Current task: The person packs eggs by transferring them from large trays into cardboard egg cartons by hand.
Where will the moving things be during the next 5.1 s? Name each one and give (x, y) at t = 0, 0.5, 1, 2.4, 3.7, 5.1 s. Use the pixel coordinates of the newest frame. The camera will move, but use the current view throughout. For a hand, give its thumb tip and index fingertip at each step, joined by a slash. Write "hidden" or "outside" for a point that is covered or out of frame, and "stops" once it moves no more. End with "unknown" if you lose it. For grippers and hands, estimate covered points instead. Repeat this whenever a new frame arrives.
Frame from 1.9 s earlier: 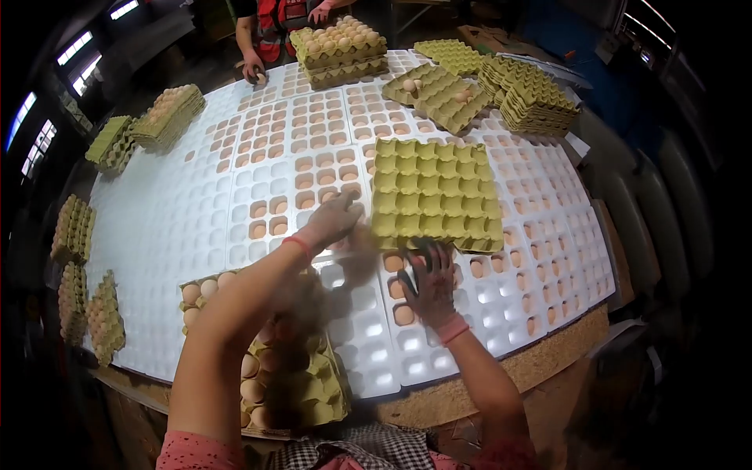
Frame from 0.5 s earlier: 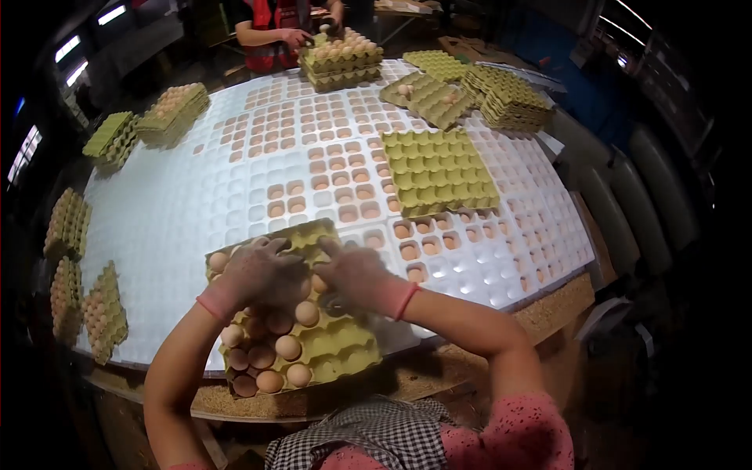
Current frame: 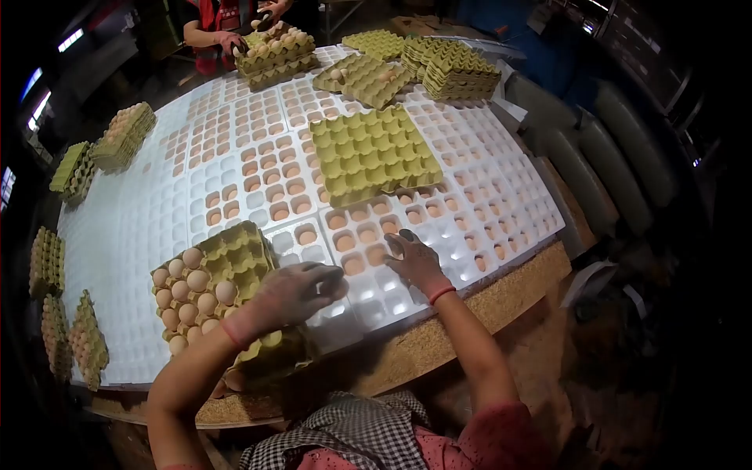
left hand: (329, 300)/(335, 271) (390, 285)/(388, 263) (200, 321)/(203, 296) (313, 277)/(312, 237) (146, 290)/(143, 263) (358, 368)/(351, 328)
right hand: (387, 256)/(391, 238) (412, 254)/(407, 242) (218, 284)/(212, 265) (440, 256)/(445, 238) (187, 268)/(178, 243) (444, 282)/(448, 262)

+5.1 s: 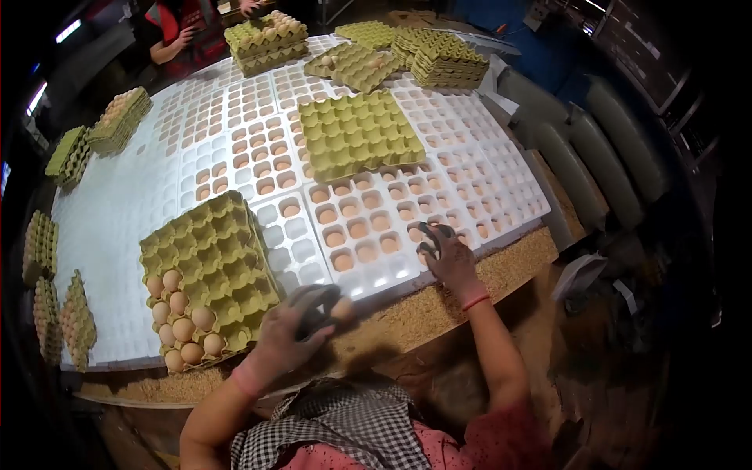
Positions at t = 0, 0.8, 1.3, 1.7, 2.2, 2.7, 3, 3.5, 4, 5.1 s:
pale egg: (161, 313) (161, 313) (161, 313) (161, 313) (161, 313) (161, 313) (161, 313) (161, 313) (112, 325) hidden
brown egg: (179, 302) (179, 302) (179, 302) (179, 302) (179, 302) (179, 302) (179, 302) (179, 302) (155, 286) hidden
brown egg: (155, 286) (155, 286) (155, 286) (155, 286) (155, 286) (155, 286) (155, 286) (138, 269) hidden hidden
left hand: (330, 327)/(324, 286) (298, 388)/(279, 361) (159, 362)/(151, 340) (137, 298)/(138, 279) (137, 242)/(144, 224) (166, 192)/(165, 184) (156, 205)/(155, 192) (116, 292)/(109, 266) (99, 324)/(107, 311) (116, 218)/(118, 194)
right hand: (423, 253)/(427, 233) (324, 287)/(315, 266) (196, 329)/(181, 296) (179, 345)/(159, 318) (169, 200)/(169, 178) (174, 181)/(178, 175) (173, 177)/(178, 167) (130, 270)/(133, 261) (150, 321)/(142, 297) (207, 145)/(214, 137)

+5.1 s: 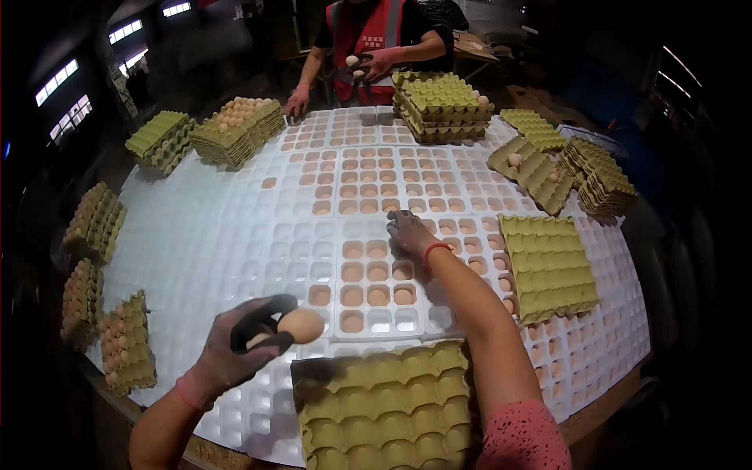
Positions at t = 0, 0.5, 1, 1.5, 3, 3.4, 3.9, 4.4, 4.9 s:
green pulp egg tray: (385, 417) (385, 417) (385, 417) (436, 382) (555, 262) stops
left hand: (289, 351)/(289, 304) (372, 220)/(370, 206) (309, 285)/(310, 255) (266, 464)/(261, 432) outside/(433, 456) (446, 467)/(451, 453) (415, 317)/(405, 304) (362, 325)/(358, 303) (428, 382)/(435, 353)
right hand: (389, 229)/(394, 218) (442, 310)/(447, 288) (466, 348)/(466, 309) (502, 467)/(485, 469) (480, 459)/(483, 437) (473, 429)/(471, 416) (445, 313)/(440, 298) (470, 336)/(464, 321) (491, 368)/(486, 339)

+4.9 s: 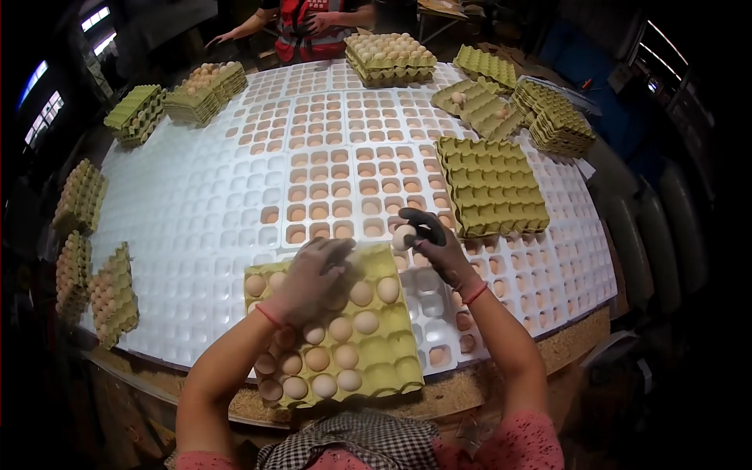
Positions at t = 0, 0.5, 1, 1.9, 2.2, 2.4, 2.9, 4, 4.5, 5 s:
left hand: (344, 266)/(350, 241) (352, 295)/(356, 258) (408, 284)/(417, 251) (288, 311)/(293, 280) (322, 410)/(317, 380) (317, 403)/(311, 378) (322, 372)/(320, 361) (219, 229)/(217, 220) (209, 246)/(198, 224) (216, 278)/(216, 259)
right hand: (399, 253)/(396, 229) (399, 299)/(390, 275) (432, 292)/(439, 272) (374, 384)/(361, 369) (357, 403)/(341, 384) (362, 389)/(352, 366) (345, 384)/(338, 356) (238, 228)/(240, 215) (236, 232)/(238, 215) (277, 283)/(277, 271)

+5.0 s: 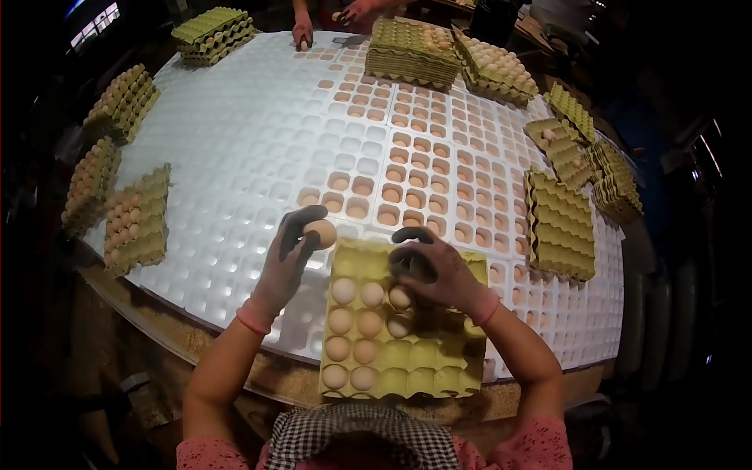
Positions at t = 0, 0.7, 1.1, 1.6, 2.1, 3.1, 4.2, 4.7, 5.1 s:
left hand: (328, 248)/(331, 225) (326, 272)/(333, 247) (318, 156)/(319, 141) (295, 186)/(298, 159) (400, 314)/(418, 291) (324, 132)/(321, 114) (281, 334)/(279, 300) (330, 368)/(334, 336) (338, 404)/(341, 375)
right hand: (402, 271)/(401, 258) (409, 251)/(401, 224) (346, 157)/(356, 148) (401, 186)/(400, 171) (472, 279)/(462, 262) (358, 119)/(369, 120) (343, 344)/(335, 320) (385, 340)/(388, 314) (370, 392)/(365, 367)

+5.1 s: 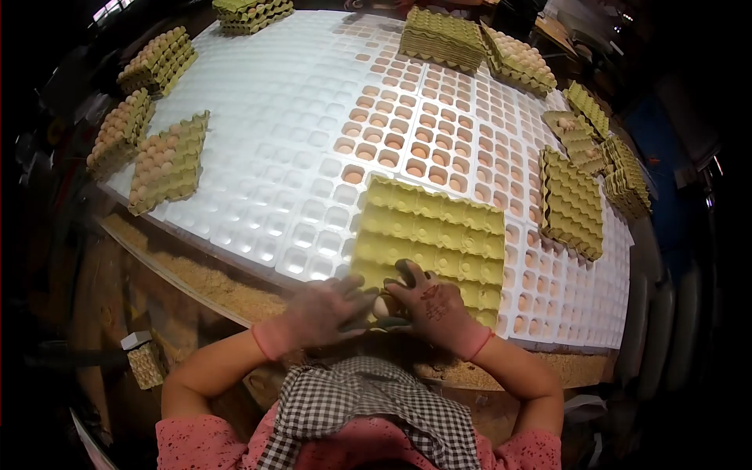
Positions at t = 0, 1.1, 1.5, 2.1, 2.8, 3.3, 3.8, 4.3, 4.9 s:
green pulp egg tray: (428, 254) (428, 254) (428, 263) (631, 162) (579, 198) stops
green pulp egg tray: hidden hidden hidden (501, 267) (439, 264) (394, 244) (314, 220) stops
left hand: (361, 324)/(368, 291) (301, 242)/(296, 217) (344, 256)/(334, 226) (611, 195)/(594, 148) (377, 255)/(364, 244) (331, 252)/(337, 232) (265, 295)/(278, 292) (309, 280)/(323, 256) (329, 262)/(339, 238)
right hand: (394, 313)/(393, 284) (318, 219)/(319, 205) (487, 301)/(511, 277) (579, 211)/(601, 188) (482, 286)/(481, 267) (472, 243)/(476, 229) (320, 166)/(329, 153) (352, 274)/(367, 245) (376, 239)/(389, 222)

